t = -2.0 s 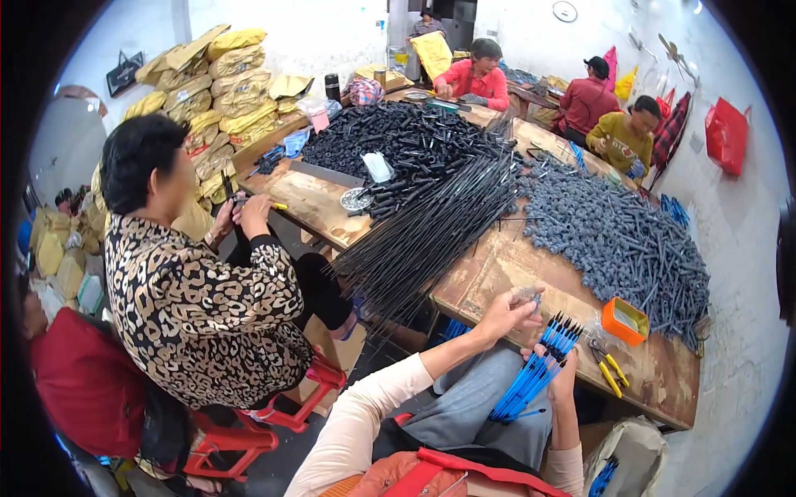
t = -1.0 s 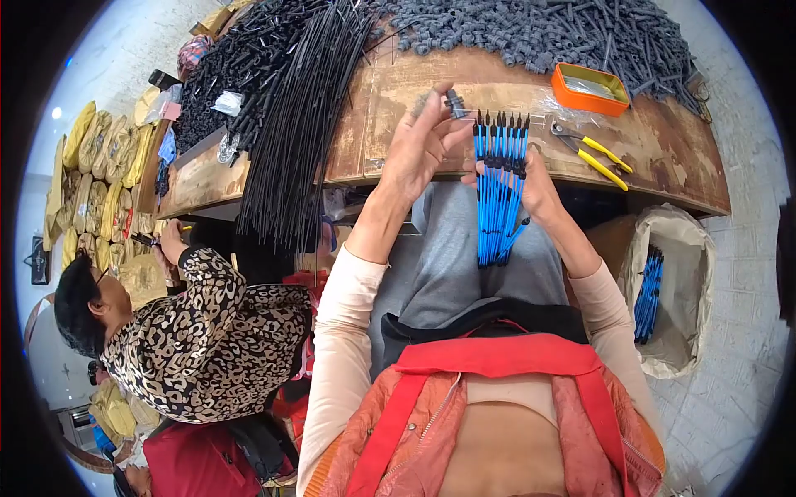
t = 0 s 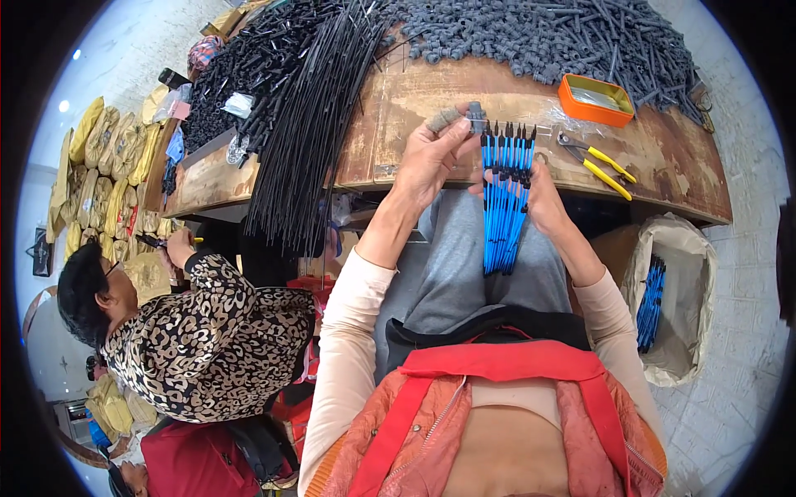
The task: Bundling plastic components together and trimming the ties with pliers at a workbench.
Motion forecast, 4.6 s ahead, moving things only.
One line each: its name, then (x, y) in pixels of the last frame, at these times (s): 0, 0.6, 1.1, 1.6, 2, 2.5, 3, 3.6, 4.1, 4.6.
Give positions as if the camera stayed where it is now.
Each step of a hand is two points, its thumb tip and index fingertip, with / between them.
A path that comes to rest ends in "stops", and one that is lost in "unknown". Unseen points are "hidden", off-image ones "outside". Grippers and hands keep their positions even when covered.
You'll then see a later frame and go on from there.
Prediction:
bundle of blue umbrella ribs: (506, 196) (505, 213) (504, 214) (500, 216) (501, 210) (498, 211) (492, 204) (495, 211) (497, 212) (495, 219)
left hand: (461, 124)/(467, 112) (480, 144)/(474, 134) (479, 137)/(479, 138) (471, 153)/(466, 124) (482, 151)/(465, 119) (474, 143)/(460, 119) (463, 137)/(454, 114) (472, 139)/(478, 126) (477, 139)/(474, 119) (473, 141)/(481, 127)
right hand: (492, 180)/(482, 165) (496, 179)/(490, 170) (494, 177)/(489, 166) (493, 183)/(482, 175) (489, 186)/(477, 180) (481, 188)/(472, 178) (495, 184)/(500, 161) (500, 180)/(489, 166) (499, 175)/(489, 166) (502, 179)/(493, 176)

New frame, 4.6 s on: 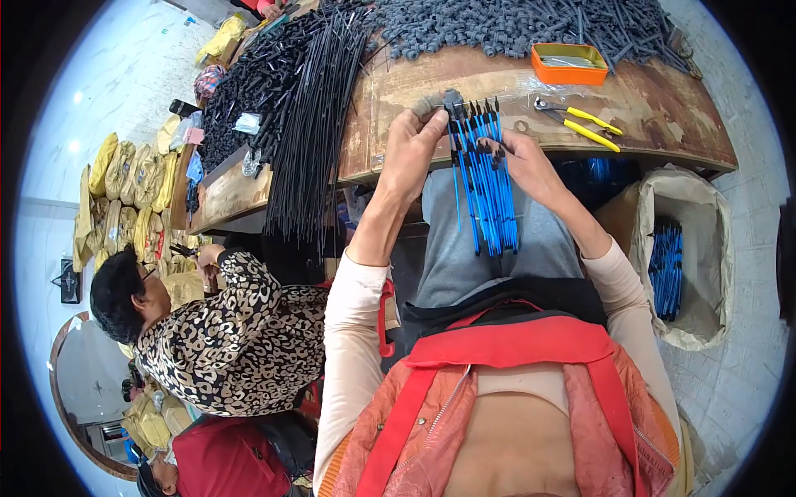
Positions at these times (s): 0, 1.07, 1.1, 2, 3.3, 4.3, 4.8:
bundle of blue umbrella ribs: (484, 180) (485, 228) (484, 231) (480, 231) (473, 249) (468, 255) (464, 256)
grey plastic notched hub: (453, 102) (451, 151) (449, 153) (443, 148) (452, 184) (443, 189) (439, 193)
left hand: (446, 111)/(454, 99) (439, 164)/(453, 140) (438, 163)/(450, 137) (447, 161)/(453, 149) (455, 193)/(469, 179) (456, 199)/(451, 185) (454, 202)/(456, 193)
right hand: (484, 142)/(478, 143) (485, 206)/(478, 207) (483, 207)/(473, 208) (472, 203)/(471, 211) (467, 229)/(471, 244) (468, 248)/(472, 205) (469, 260)/(461, 218)

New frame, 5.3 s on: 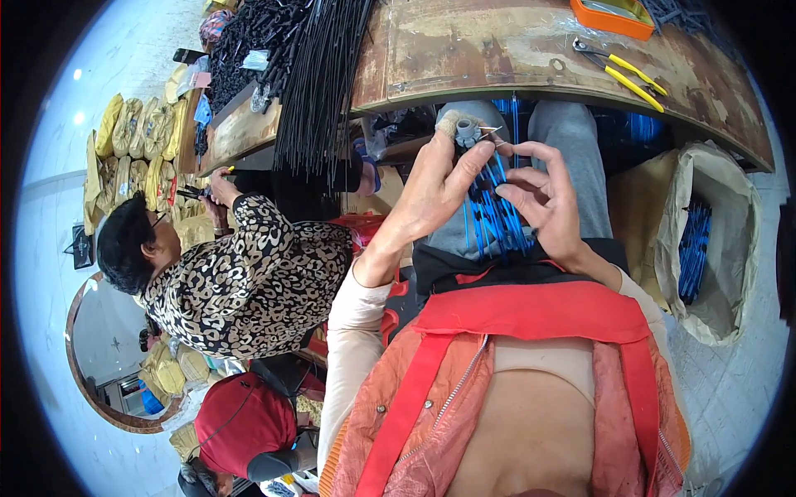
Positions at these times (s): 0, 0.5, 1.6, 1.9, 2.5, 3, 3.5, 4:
bundle of blue umbrella ribs: (491, 201) (487, 206) (487, 216) (490, 226) (479, 226) (467, 231) (470, 220) (464, 215)
grey plastic notched hub: (468, 132) (460, 133) (465, 151) (464, 164) (453, 160) (430, 165) (443, 154) (445, 150)
yellow-handled pliers: (622, 72) (622, 72) (622, 72) (622, 72) (622, 72) (607, 64) (573, 117) (526, 113)
left hand: (483, 145)/(482, 133) (493, 163)/(485, 135) (500, 182)/(496, 152) (499, 187)/(490, 167) (490, 177)/(481, 169) (464, 177)/(453, 171) (481, 175)/(469, 168) (475, 167)/(469, 150)
right hand: (502, 189)/(503, 157) (502, 185)/(502, 172) (501, 197)/(498, 187) (505, 205)/(496, 196) (503, 207)/(490, 201) (612, 94)/(614, 72) (558, 126)/(544, 113) (550, 113)/(469, 85)

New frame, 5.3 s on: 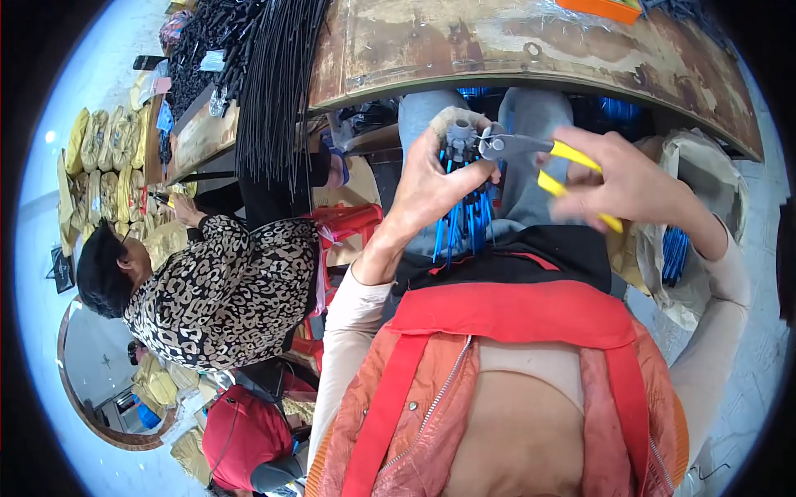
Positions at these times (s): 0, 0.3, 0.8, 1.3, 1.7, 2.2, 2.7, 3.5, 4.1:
bundle of blue umbrella ribs: (466, 203) (470, 231) (467, 259) (470, 244) (446, 231) (453, 228) (453, 232) (456, 244) (442, 218)
grey plastic notched hub: (460, 133) (472, 165) (462, 196) (463, 181) (428, 168) (439, 162) (445, 163) (459, 193) (433, 144)
yellow-handled pliers: (547, 159) (558, 189) (543, 262) (552, 209) (524, 208) (528, 196) (524, 199) (542, 226) (522, 162)
left hand: (488, 164)/(489, 140) (498, 194)/(508, 162) (496, 231)/(500, 210) (500, 216)/(499, 191) (473, 213)/(467, 175) (477, 205)/(478, 171) (480, 211)/(484, 178) (501, 252)/(498, 190) (492, 194)/(486, 146)
right hand: (579, 186)/(562, 150) (578, 205)/(584, 169) (564, 244)/(544, 251) (557, 221)/(543, 192) (532, 214)/(510, 186) (559, 205)/(529, 171) (540, 208)/(511, 172) (560, 270)/(538, 211) (559, 194)/(554, 155)

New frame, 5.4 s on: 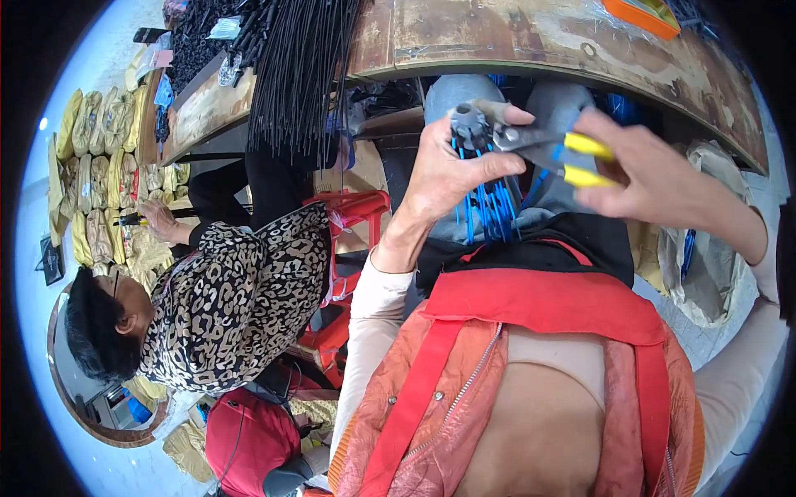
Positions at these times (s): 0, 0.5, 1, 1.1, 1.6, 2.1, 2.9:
bundle of blue umbrella ribs: (485, 193) (513, 270) (520, 289) (521, 284) (445, 197) (579, 203) (536, 305)
grey plastic notched hub: (466, 121) (501, 200) (519, 223) (519, 217) (243, 177) hidden hidden
yellow-handled pliers: (560, 152) (586, 230) (594, 253) (593, 247) (652, 105) (663, 107) (663, 107)
left hand: (526, 170)/(520, 116) (551, 251)/(537, 224) (561, 272)/(544, 248) (559, 264)/(541, 242) (244, 158)/(289, 138) (478, 127)/(509, 127) (508, 305)/(520, 285)
right hand: (596, 194)/(587, 147) (591, 266)/(593, 274) (594, 298)/(623, 306) (593, 299)/(624, 293) (650, 136)/(663, 103) (583, 272)/(610, 213) (541, 311)/(545, 271)

